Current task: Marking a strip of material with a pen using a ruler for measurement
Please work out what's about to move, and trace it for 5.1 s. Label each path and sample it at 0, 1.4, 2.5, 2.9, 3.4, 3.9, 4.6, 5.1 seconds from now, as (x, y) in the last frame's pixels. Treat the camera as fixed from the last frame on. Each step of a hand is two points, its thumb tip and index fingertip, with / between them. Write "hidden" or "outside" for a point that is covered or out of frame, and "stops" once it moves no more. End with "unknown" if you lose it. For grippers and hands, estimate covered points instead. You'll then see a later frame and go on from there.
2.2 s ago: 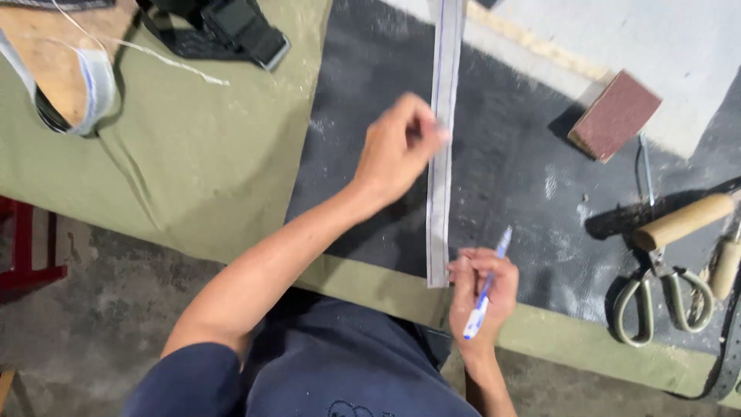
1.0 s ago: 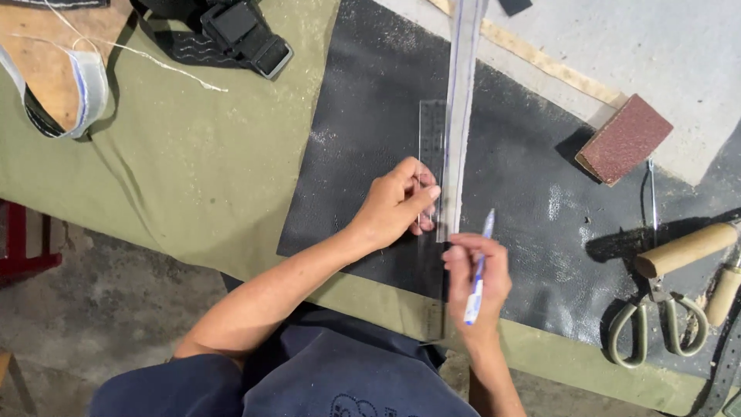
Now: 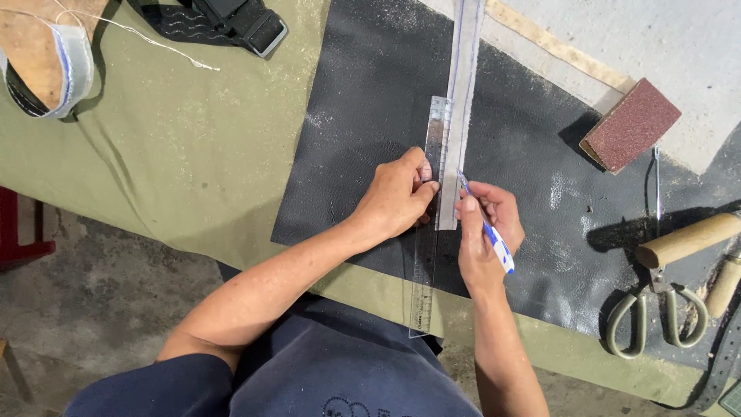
blue and white pen: (487, 225) (455, 232) (478, 244) (475, 239) (462, 270) (474, 289) (492, 289) (492, 220)
right hand: (472, 199)/(473, 190) (448, 201)/(444, 196) (464, 214)/(464, 210) (460, 209)/(460, 206) (452, 234)/(447, 233) (457, 257)/(453, 259) (475, 261)/(471, 260) (475, 192)/(474, 190)

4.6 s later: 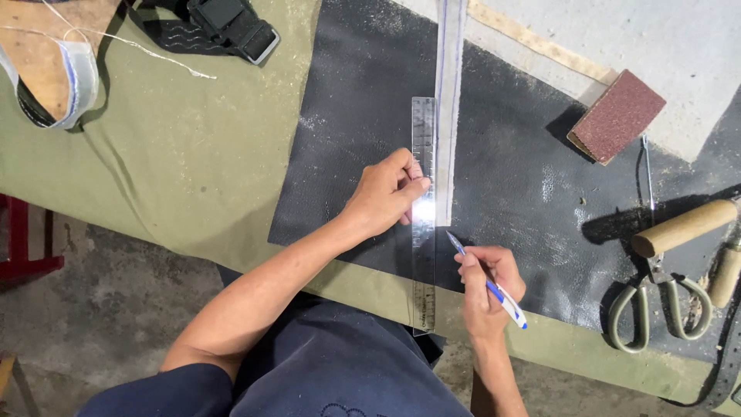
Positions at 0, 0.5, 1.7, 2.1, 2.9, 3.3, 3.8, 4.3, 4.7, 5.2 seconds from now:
blue and white pen: (489, 281) (484, 211) (475, 214) (478, 212) (474, 220) (483, 235) (469, 244) (471, 253) (488, 296) (472, 263)
right hand: (470, 253)/(467, 253) (466, 184)/(466, 183) (457, 181)/(454, 183) (458, 180)/(455, 184) (457, 190)/(453, 191) (464, 208)/(461, 210) (453, 212)/(449, 214) (453, 222)/(450, 226) (469, 269)/(466, 271) (456, 237)/(456, 236)

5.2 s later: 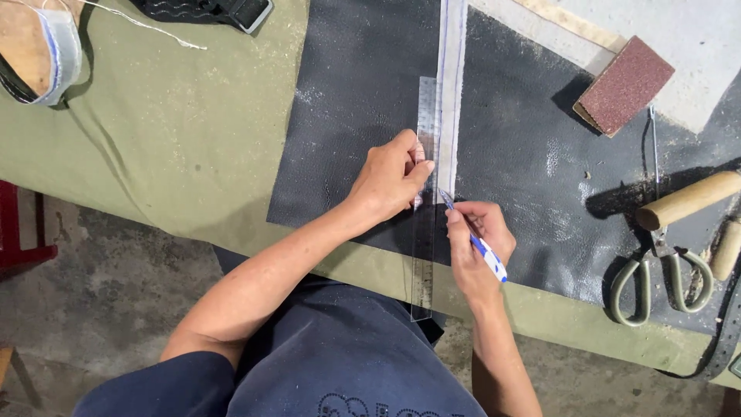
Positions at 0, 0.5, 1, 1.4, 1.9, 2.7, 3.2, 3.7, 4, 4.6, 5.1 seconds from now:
clear plastic ruler: (425, 198) (436, 185) (442, 188) (444, 191) (444, 189) (444, 191) (444, 194) (436, 197) stops
blue and white pen: (476, 237) (483, 248) (511, 244) (513, 189) (495, 162) (488, 165) (491, 175) (508, 242) (494, 222) (488, 210) (483, 208)
left hand: (427, 166)/(419, 167) (435, 148)/(428, 150) (440, 152)/(432, 152) (443, 151)/(432, 150) (445, 150)/(435, 149) (444, 151)/(437, 143) (445, 151)/(436, 143) (435, 162)/(427, 161) (438, 169)/(429, 168) (440, 165)/(430, 166) (442, 164)/(433, 162)
right hand: (459, 211)/(459, 211) (470, 223)/(457, 215) (500, 217)/(494, 207) (494, 161)/(492, 156) (476, 134)/(479, 131) (471, 133)/(469, 133) (472, 147)/(467, 148) (482, 213)/(478, 212) (474, 192)/(473, 190) (471, 181)/(472, 179) (468, 177)/(467, 177)

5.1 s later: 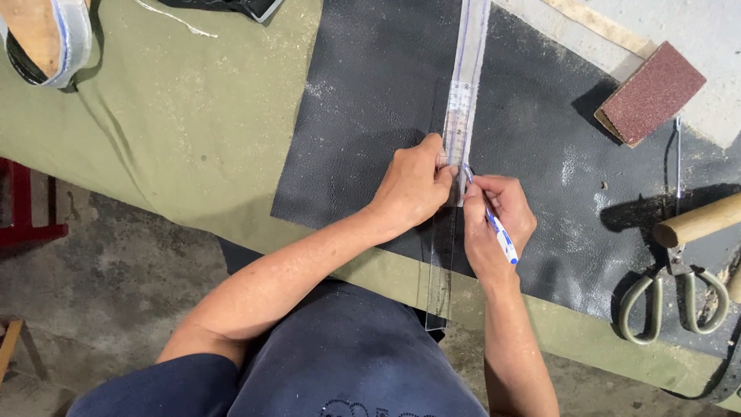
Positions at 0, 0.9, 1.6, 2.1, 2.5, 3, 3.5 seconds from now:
clear plastic ruler: (447, 206) (445, 209) (450, 209) (449, 210) (448, 210) (444, 212) (531, 226)
blue and white pen: (492, 217) (503, 264) (490, 241) (481, 255) (481, 262) (502, 284) (511, 304)
left hand: (452, 168)/(443, 166) (447, 177)/(436, 178) (453, 174)/(444, 169) (453, 175)/(441, 170) (451, 174)/(441, 170) (448, 176)/(435, 177) (452, 207)/(447, 206)
right hand: (478, 184)/(477, 183) (485, 231)/(480, 231) (477, 207)/(476, 207) (474, 216)/(468, 218) (473, 224)/(467, 226) (489, 247)/(479, 245) (487, 271)/(500, 278)

